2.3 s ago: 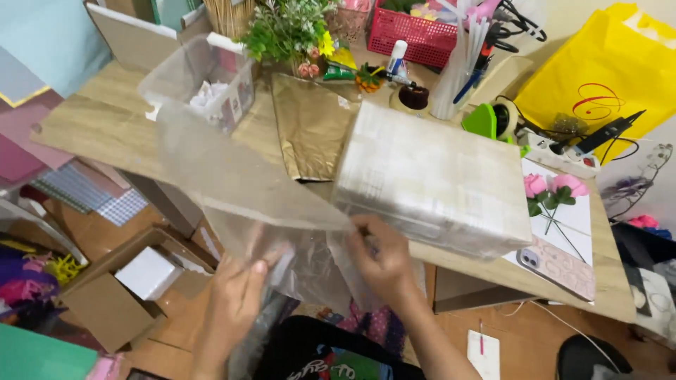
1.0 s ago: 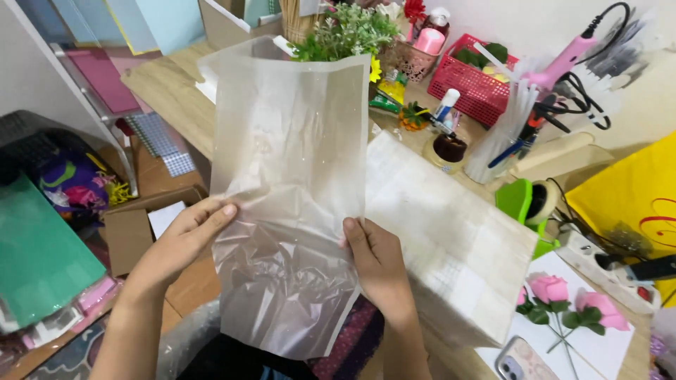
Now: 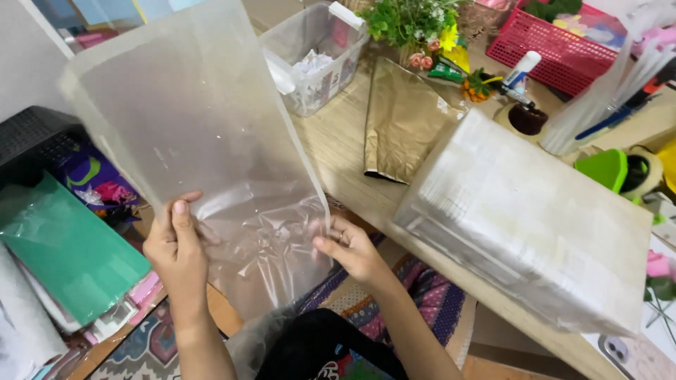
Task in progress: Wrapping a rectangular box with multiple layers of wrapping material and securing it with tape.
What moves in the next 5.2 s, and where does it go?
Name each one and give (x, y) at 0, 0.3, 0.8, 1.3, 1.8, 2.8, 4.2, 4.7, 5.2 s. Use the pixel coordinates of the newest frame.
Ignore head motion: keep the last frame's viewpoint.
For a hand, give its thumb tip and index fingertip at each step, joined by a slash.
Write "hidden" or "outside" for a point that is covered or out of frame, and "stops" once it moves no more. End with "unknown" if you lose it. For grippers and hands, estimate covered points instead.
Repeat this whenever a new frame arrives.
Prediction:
translucent plastic sheet: (211, 158) (275, 199) (412, 230) (508, 196) (486, 201) (532, 204) (446, 328) (453, 285) (503, 282)
left hand: (179, 205)/(198, 193) (225, 213)/(244, 206) (345, 216)/(364, 239) (459, 156)/(438, 170) (445, 159)/(432, 173) (476, 227)/(447, 165) (454, 256)/(450, 266) (413, 220)/(410, 231) (426, 201)/(421, 209)
right hand: (315, 238)/(309, 227) (357, 276)/(351, 273) (480, 246)/(458, 237) (565, 211)/(552, 226) (542, 213)/(542, 220) (615, 248)/(611, 246) (530, 355)/(526, 349) (555, 364)/(556, 361) (646, 336)/(647, 335)

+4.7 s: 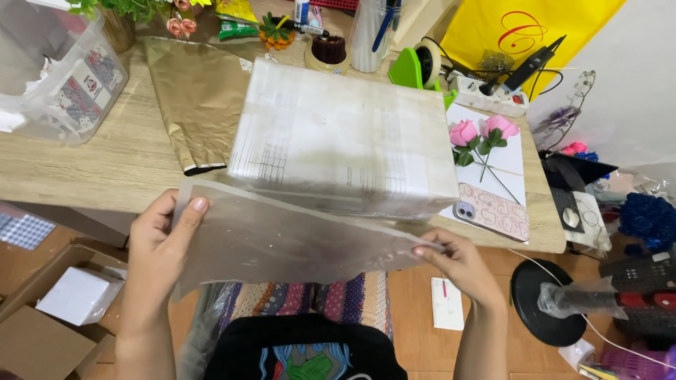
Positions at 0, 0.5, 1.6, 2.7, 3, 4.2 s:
translucent plastic sheet: (296, 237) (339, 211) (337, 212) (333, 205) (330, 201) (330, 185)
white wrapped rectangular box: (345, 137) (345, 137) (345, 137) (345, 137) (340, 127) (342, 113)
left hand: (206, 201)/(213, 213) (227, 173)/(228, 183) (222, 166)/(225, 178) (337, 198)/(335, 160) (342, 196)/(344, 162) (336, 195)/(336, 162)
right hand: (417, 252)/(417, 249) (462, 192)/(463, 191) (458, 184)/(464, 190) (438, 180)/(448, 175) (439, 181)/(461, 159) (446, 77)/(460, 62)

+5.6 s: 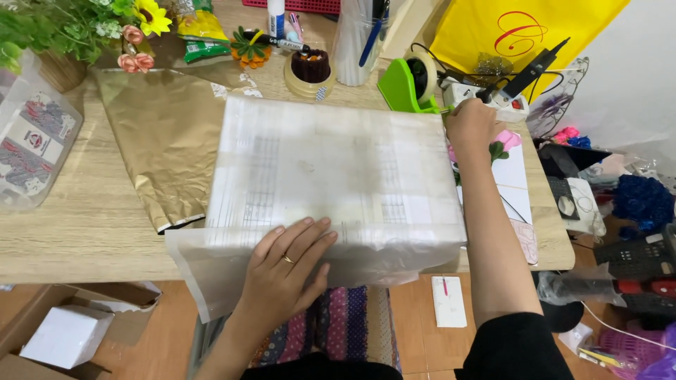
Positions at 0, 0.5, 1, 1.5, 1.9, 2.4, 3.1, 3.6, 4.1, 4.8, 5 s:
translucent plastic sheet: (322, 262) (323, 259) (305, 274) (315, 292) (319, 285) (320, 274) (317, 277) (321, 281) (317, 265) (323, 273) (319, 255)
white wrapped rectangular box: (336, 179) (332, 178) (323, 184) (326, 210) (325, 209) (324, 208) (324, 201) (336, 201) (332, 192) (339, 238) (336, 222)
left hand: (326, 264)/(332, 231) (325, 263)/(331, 231) (323, 268)/(328, 236) (321, 282)/(329, 248) (322, 281)/(329, 251) (320, 279)/(328, 249) (295, 266)/(298, 244) (250, 253)/(245, 240) (244, 250)/(162, 211) (182, 263)/(97, 213) (155, 268)/(72, 197)
right hand: (456, 118)/(454, 122) (438, 134)/(436, 133) (344, 228)/(348, 232) (357, 239)/(369, 247) (351, 232)/(367, 234) (363, 227)/(394, 212) (387, 238)/(406, 223) (417, 249)/(440, 235) (416, 245)/(445, 229) (468, 219)/(530, 190) (468, 198)/(511, 158)

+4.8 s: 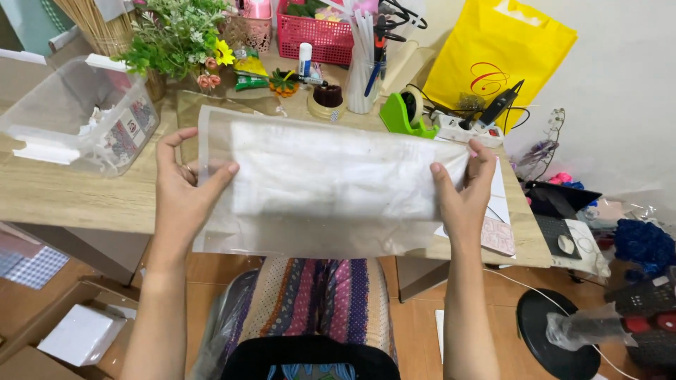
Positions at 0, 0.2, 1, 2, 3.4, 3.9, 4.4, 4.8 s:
translucent plastic sheet: (327, 190) (325, 175) (328, 133) (324, 139) (323, 187) (319, 191) (324, 184) (320, 187)
white wrapped rectangular box: (340, 171) (339, 160) (335, 147) (339, 145) (328, 191) (322, 197) (328, 188) (322, 192)
left hand: (233, 168)/(189, 127) (220, 159)/(180, 112) (227, 154)/(229, 156) (225, 159)/(222, 166) (216, 141)/(219, 150) (220, 152)/(226, 161) (336, 133)/(339, 118) (350, 168)/(352, 148)
right hand: (435, 161)/(475, 137) (433, 146)/(464, 122) (437, 151)/(452, 168) (433, 175)/(434, 185) (406, 150)/(409, 152) (395, 154)/(406, 132) (399, 153)/(383, 140) (399, 154)/(385, 154)

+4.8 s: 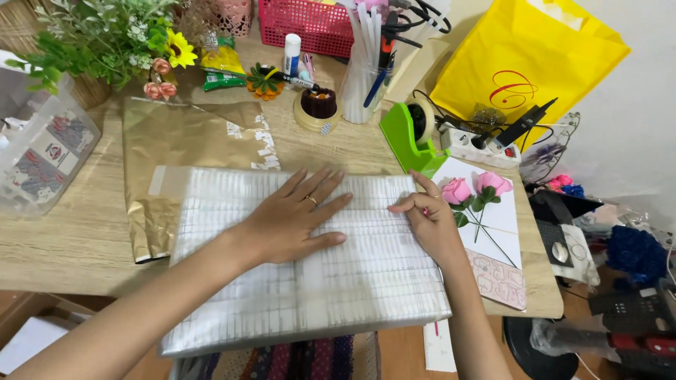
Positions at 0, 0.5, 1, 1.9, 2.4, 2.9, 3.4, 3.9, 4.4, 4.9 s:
left hand: (344, 237)/(348, 198) (340, 238)/(344, 209) (317, 208)/(331, 211) (315, 211)/(316, 188) (312, 208)/(318, 186) (301, 207)/(315, 183) (312, 211)/(314, 190) (314, 212)/(322, 182) (302, 210)/(319, 188) (293, 217)/(308, 195)
right hand: (406, 205)/(388, 206) (446, 139)/(447, 141) (439, 144)/(442, 154) (443, 163)/(447, 165) (444, 163)/(449, 165) (447, 170)/(447, 167) (448, 165)/(451, 166) (455, 161)/(455, 163) (450, 134)/(447, 136) (328, 204)/(331, 207)

